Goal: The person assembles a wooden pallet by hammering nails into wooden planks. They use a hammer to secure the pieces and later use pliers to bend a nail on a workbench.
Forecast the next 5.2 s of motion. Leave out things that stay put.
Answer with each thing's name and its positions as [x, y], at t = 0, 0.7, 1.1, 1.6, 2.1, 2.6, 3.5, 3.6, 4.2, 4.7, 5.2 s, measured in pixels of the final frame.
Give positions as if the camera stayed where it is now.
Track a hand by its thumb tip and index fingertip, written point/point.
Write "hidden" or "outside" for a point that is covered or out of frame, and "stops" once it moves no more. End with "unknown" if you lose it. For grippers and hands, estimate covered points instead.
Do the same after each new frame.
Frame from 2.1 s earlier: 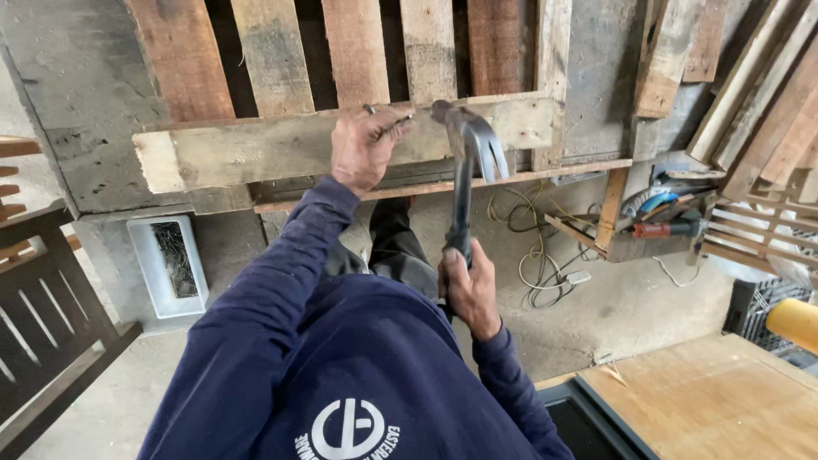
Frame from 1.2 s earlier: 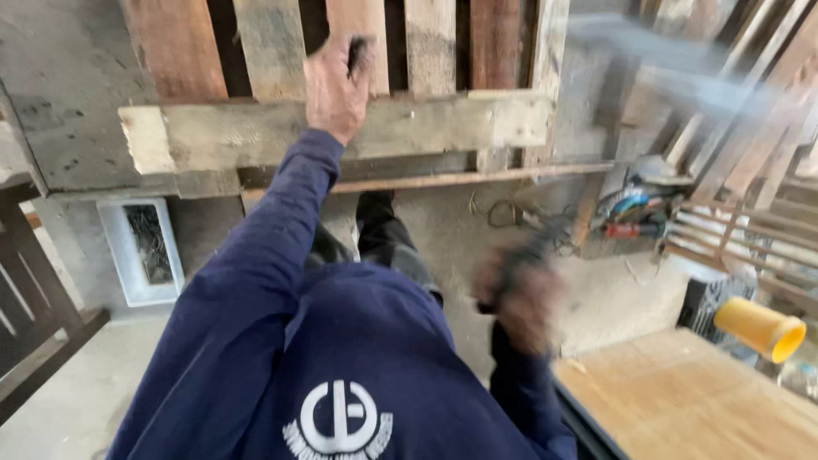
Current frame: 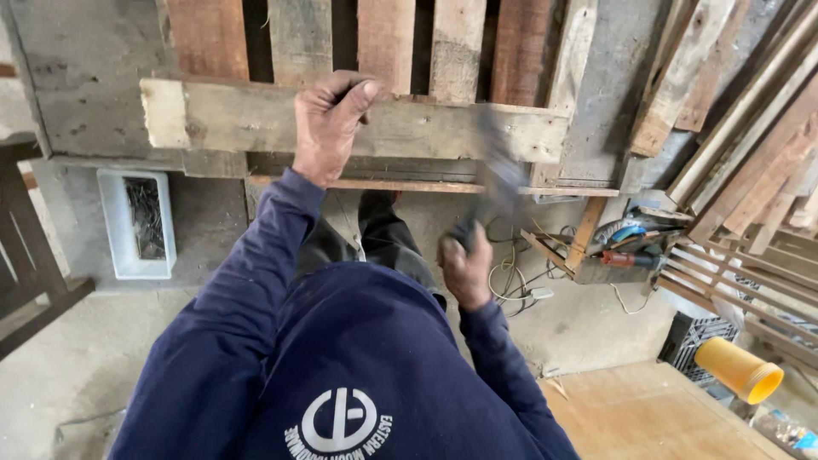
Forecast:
claw hammer with black handle: [483, 198] [428, 193] [461, 200] [494, 173] [566, 144] [429, 186] [364, 37] [374, 44] [392, 108] hidden hidden
bunch of nails: [350, 92] [336, 115] [337, 121] [283, 34] [286, 23] [295, 34] hidden hidden hidden [210, 385] outside
left hand: [376, 91]/[378, 87] [375, 130]/[372, 118] [356, 114]/[359, 104] [296, 31]/[271, 14] [295, 17]/[287, 12] [302, 24]/[299, 29] [290, 15]/[289, 24] [296, 11]/[293, 16] [322, 107]/[329, 113] [198, 376]/[202, 378] outside
right hand: [451, 231]/[450, 233] [424, 245]/[424, 247] [456, 267]/[449, 255] [481, 253]/[458, 242] [502, 263]/[498, 230] [423, 249]/[421, 258] [432, 69]/[425, 56] [423, 70]/[415, 63] [348, 125]/[333, 84] [176, 403]/[161, 393] outside

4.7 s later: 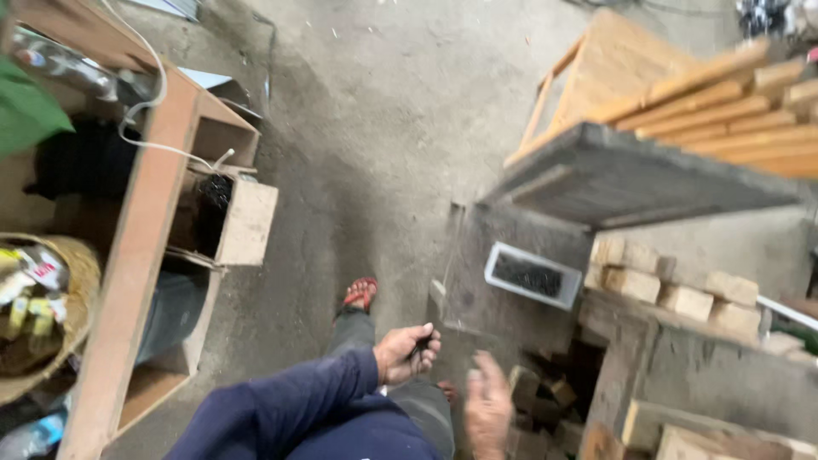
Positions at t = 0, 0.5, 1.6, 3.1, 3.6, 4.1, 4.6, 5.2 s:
bunch of nails: [421, 345] [375, 181] outside hidden hidden hidden hidden hidden
left hand: [433, 335]/[437, 346] [373, 156]/[374, 171] outside outside outside outside outside outside
right hand: [476, 374]/[482, 356] [372, 139]/[368, 129] outside outside outside outside outside outside

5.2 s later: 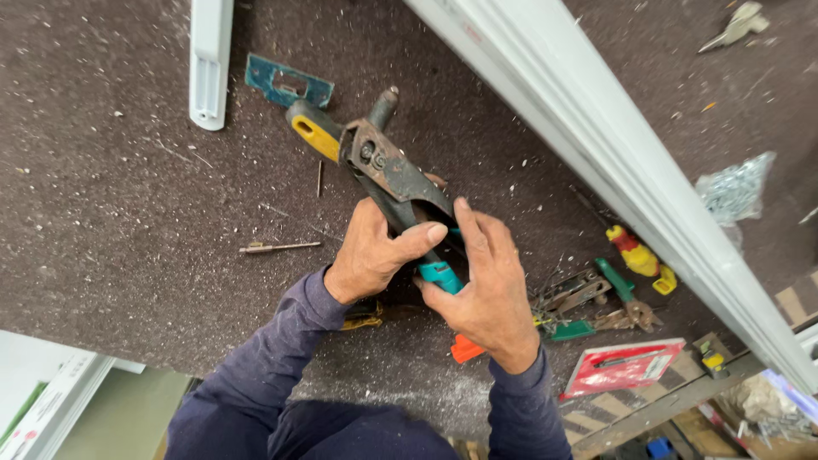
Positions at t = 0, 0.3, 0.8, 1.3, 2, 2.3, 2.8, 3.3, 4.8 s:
hand riveter with teal grips: [409, 198] [412, 185] [408, 200] [408, 200] [407, 186] [398, 188] [391, 184] [393, 185] [290, 341]
left hand: [438, 232]/[439, 190] [437, 234]/[432, 184] [431, 246]/[420, 187] [433, 244]/[416, 185] [439, 240]/[415, 172] [434, 240]/[410, 169] [435, 232]/[409, 169] [436, 236]/[413, 174] [317, 347]/[335, 371]
right hand: [423, 280]/[461, 196] [429, 273]/[466, 185] [442, 244]/[483, 179] [448, 226]/[474, 178] [442, 242]/[476, 167] [434, 242]/[473, 169] [436, 235]/[459, 169] [430, 243]/[461, 163] [343, 376]/[348, 354]

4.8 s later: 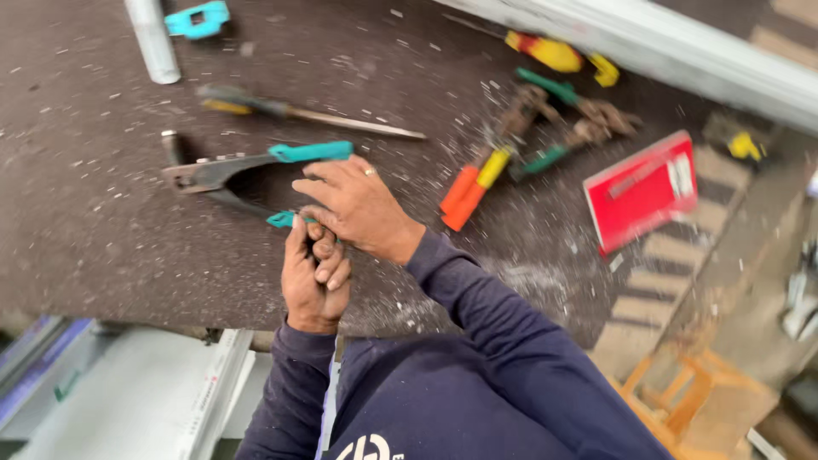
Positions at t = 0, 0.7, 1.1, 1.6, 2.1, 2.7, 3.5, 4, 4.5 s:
bunch of nails: [311, 249] [625, 380] [664, 424] outside outside outside outside outside outside
left hand: [295, 223]/[316, 236] [636, 357]/[638, 368] [675, 415]/[676, 407] outside outside outside outside outside outside
right hand: [308, 216]/[298, 186] [659, 406]/[685, 389] outside/[724, 450] outside outside outside outside outside outside

